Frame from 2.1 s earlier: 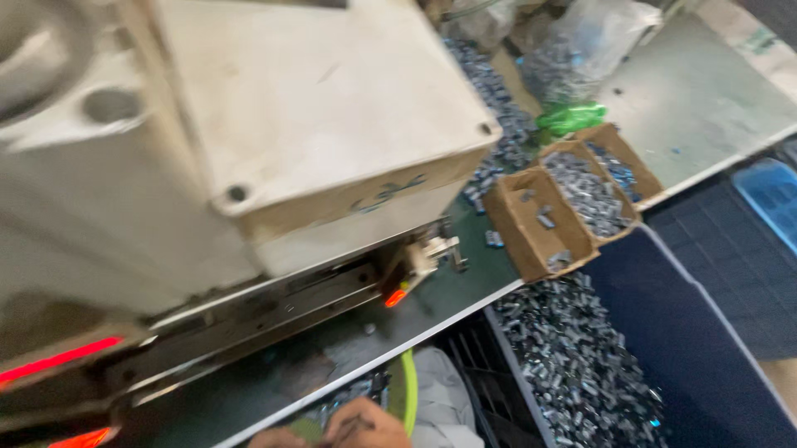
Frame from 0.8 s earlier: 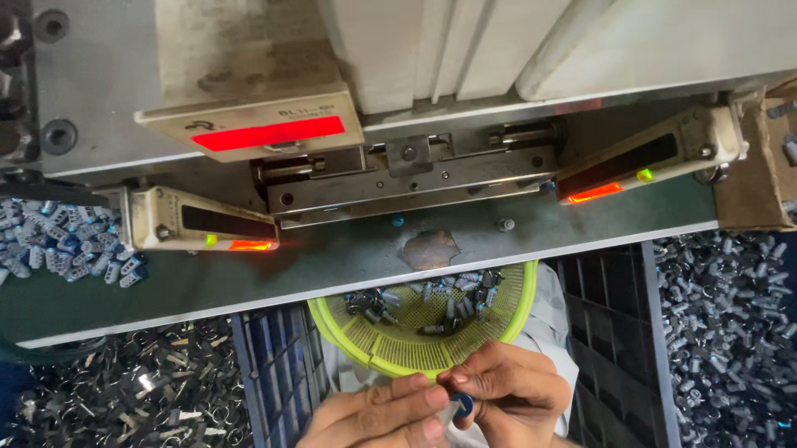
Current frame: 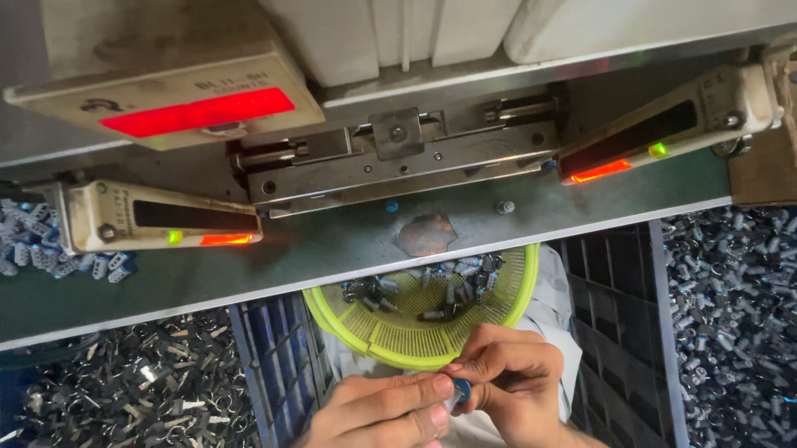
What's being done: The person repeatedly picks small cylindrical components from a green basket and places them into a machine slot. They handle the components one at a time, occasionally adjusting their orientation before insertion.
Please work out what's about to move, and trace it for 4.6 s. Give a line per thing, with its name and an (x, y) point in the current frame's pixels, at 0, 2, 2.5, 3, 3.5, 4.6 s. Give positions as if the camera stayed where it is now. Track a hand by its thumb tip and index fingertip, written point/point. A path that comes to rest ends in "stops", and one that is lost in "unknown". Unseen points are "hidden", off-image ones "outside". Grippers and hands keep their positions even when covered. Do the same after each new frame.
grey lock cylinder with blue cap: (460, 391) hidden (414, 106) hidden hidden hidden
right hand: (450, 398)/(458, 380) (589, 288)/(604, 271) (442, 304)/(432, 270) (452, 300)/(435, 288) (458, 318)/(441, 305) (473, 215)/(491, 210)

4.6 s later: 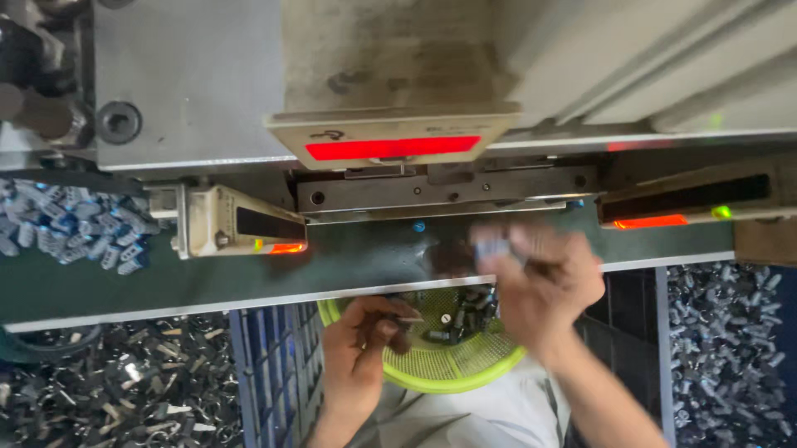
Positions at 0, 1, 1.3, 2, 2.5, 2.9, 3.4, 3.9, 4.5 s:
grey lock cylinder with blue cap: hidden (430, 338) (450, 333) (444, 160) hidden hidden hidden hidden hidden
grey lock cylinder with blue cap: hidden hidden hidden hidden hidden (438, 352) (483, 353) (480, 339) (456, 168)
left hand: (391, 318)/(401, 315) (429, 347)/(417, 323) (424, 359)/(418, 350) (446, 308)/(430, 282) (444, 358)/(454, 336) (418, 362)/(422, 344) (460, 365)/(460, 350) (469, 392)/(469, 387) (399, 385)/(421, 385)
right hand: (497, 248)/(521, 247) (451, 345)/(446, 331) (452, 338)/(475, 324) (463, 169)/(455, 162) (459, 199)/(453, 167) (459, 362)/(462, 341) (485, 356)/(505, 350) (483, 336)/(492, 327) (491, 169)/(484, 167)

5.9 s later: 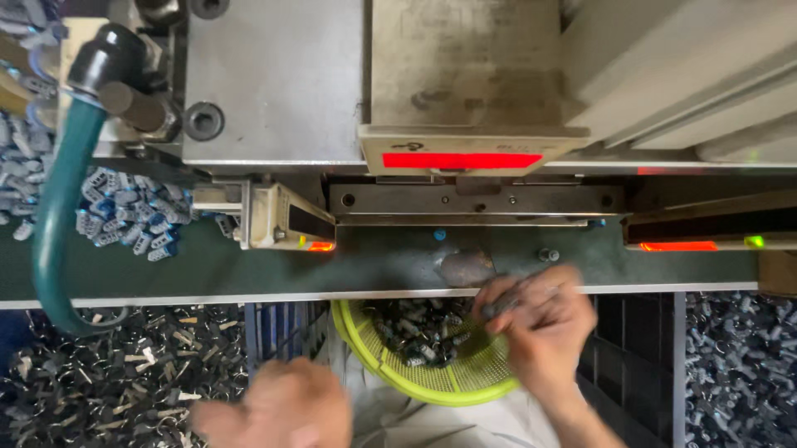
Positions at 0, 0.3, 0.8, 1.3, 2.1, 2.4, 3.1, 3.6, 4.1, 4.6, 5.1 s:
grey lock cylinder with blue cap: (501, 305) (480, 180) hidden hidden hidden hidden hidden hidden hidden hidden hidden
grey lock cylinder with blue cap: hidden hidden hidden (447, 335) (476, 321) (495, 199) hidden hidden hidden hidden hidden
grey lock cylinder with blue cap: hidden hidden hidden hidden hidden hidden hidden (441, 334) (450, 346) (507, 278) (460, 172)
left hand: (318, 443)/(348, 412) (404, 418)/(410, 390) (423, 337)/(426, 323) (430, 346)/(438, 332) (433, 381)/(433, 370) (410, 346)/(413, 339) (408, 354)/(417, 355) (393, 345)/(392, 340) (423, 356)/(420, 350) (415, 392)/(421, 377) (423, 366)/(436, 345)
right hand: (494, 307)/(525, 295) (514, 169)/(494, 163) (463, 344)/(466, 334) (464, 354)/(460, 327) (467, 333)/(490, 323) (517, 203)/(529, 193) (455, 220)/(450, 183) (445, 353)/(454, 326) (455, 345)/(475, 339) (488, 274)/(520, 259) (478, 207)/(467, 172)

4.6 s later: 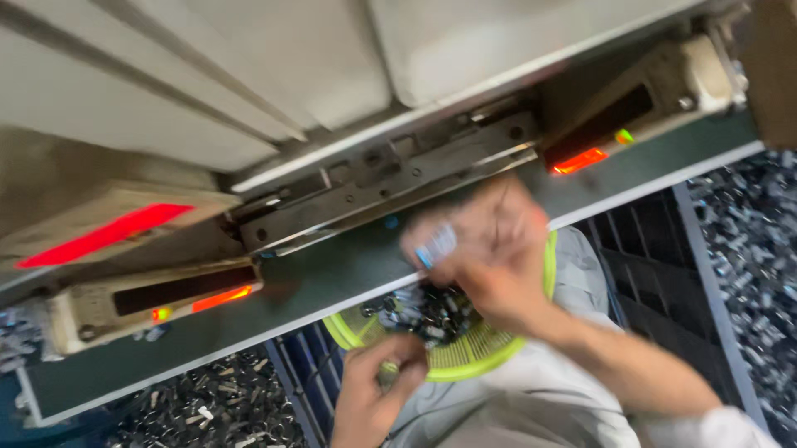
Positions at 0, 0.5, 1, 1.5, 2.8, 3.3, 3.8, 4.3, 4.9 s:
grey lock cylinder with blue cap: (436, 246) (357, 157) (371, 159) (371, 159) hidden hidden hidden hidden hidden
grey lock cylinder with blue cap: hidden hidden (427, 347) (464, 338) hidden hidden hidden hidden hidden
grey lock cylinder with blue cap: hidden hidden hidden hidden (451, 334) (436, 339) (409, 361) (521, 259) (374, 145)
black-headed key: hidden hidden hidden hidden (414, 357) (407, 354) (382, 367) hidden hidden
left hand: (422, 376)/(427, 358) (440, 343)/(445, 319) (430, 357)/(432, 333) (451, 352)/(448, 337) (425, 362)/(414, 343) (424, 352)/(411, 342) (395, 387)/(374, 356) (391, 443)/(370, 425) (450, 337)/(446, 333)
right hand: (424, 247)/(447, 220) (400, 181)/(364, 154) (450, 351)/(452, 330) (481, 334)/(487, 323) (460, 328)/(452, 314) (445, 341)/(461, 321) (429, 351)/(433, 344) (488, 290)/(514, 271) (409, 165)/(380, 145)

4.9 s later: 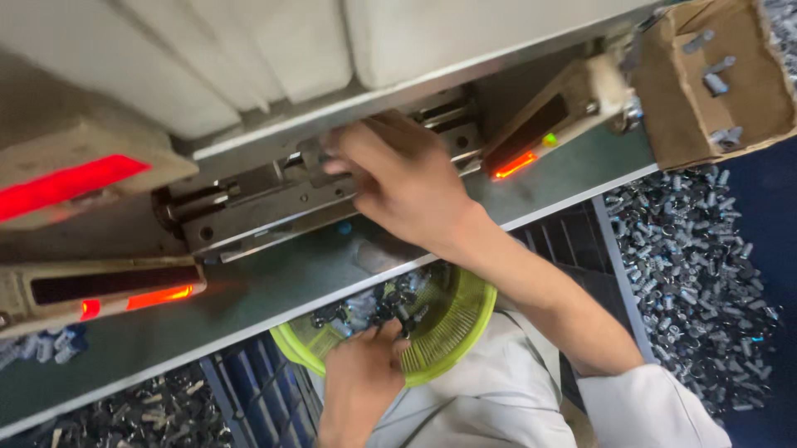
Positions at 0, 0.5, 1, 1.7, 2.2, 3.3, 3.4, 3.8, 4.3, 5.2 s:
grey lock cylinder with blue cap: hidden hidden (424, 334) (450, 308) (337, 160) (356, 142) (356, 142) hidden hidden hidden
grey lock cylinder with blue cap: hidden hidden hidden hidden (377, 340) (415, 335) (423, 341) (448, 270) (341, 151) (342, 153)
black-headed key: hidden hidden hidden hidden (368, 360) (380, 346) (388, 354) hidden hidden hidden
left hand: (400, 345)/(396, 342) (406, 303)/(406, 308) (413, 343)/(412, 318) (415, 403)/(395, 375) (370, 363)/(327, 340) (387, 356)/(378, 340) (389, 360)/(380, 347) (301, 435)/(301, 417) (423, 312)/(420, 307) (426, 342)/(417, 326)
right hand: (362, 171)/(334, 148) (357, 182)/(321, 155) (436, 329)/(431, 316) (446, 305)/(458, 296) (360, 173)/(341, 162) (424, 337)/(429, 326) (422, 338)/(433, 325) (428, 273)/(454, 251) (362, 151)/(329, 145) (453, 328)/(469, 312)

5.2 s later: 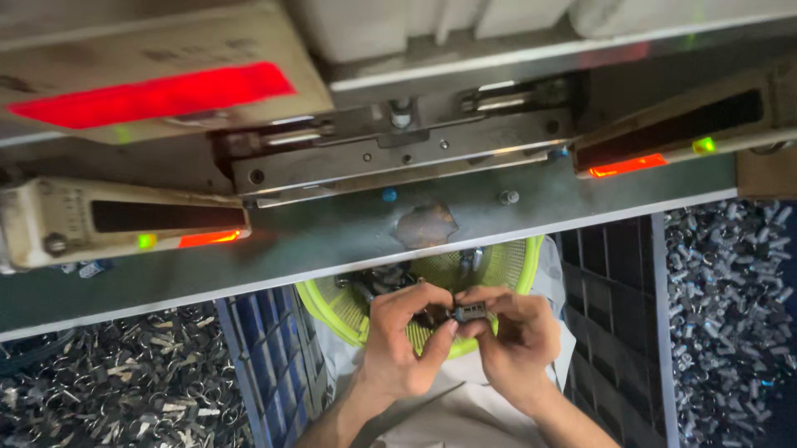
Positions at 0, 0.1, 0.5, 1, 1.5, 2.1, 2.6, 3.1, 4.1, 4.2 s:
grey lock cylinder with blue cap: (470, 312) (470, 313) (465, 244) (405, 114) (409, 122) hidden hidden hidden hidden hidden
grey lock cylinder with blue cap: hidden hidden hidden (403, 336) (420, 330) (438, 312) (410, 98) (402, 113) (402, 113) hidden
black-headed key: (436, 315) (437, 318) (375, 325) hidden hidden hidden hidden hidden hidden hidden
left hand: (453, 328)/(447, 311) (453, 335)/(447, 322) (383, 329)/(385, 315) (337, 366)/(369, 368) (402, 345)/(393, 328) (304, 446)/(293, 419) (428, 317)/(430, 301) (440, 334)/(451, 321) (401, 311)/(400, 300) (395, 309)/(395, 302)
right hand: (476, 317)/(499, 306) (471, 314)/(498, 302) (449, 247)/(482, 235) (434, 134)/(418, 126) (432, 327)/(431, 315) (439, 310)/(446, 297) (433, 93)/(417, 84) (460, 294)/(461, 283) (475, 283)/(479, 279) (471, 283)/(485, 271)

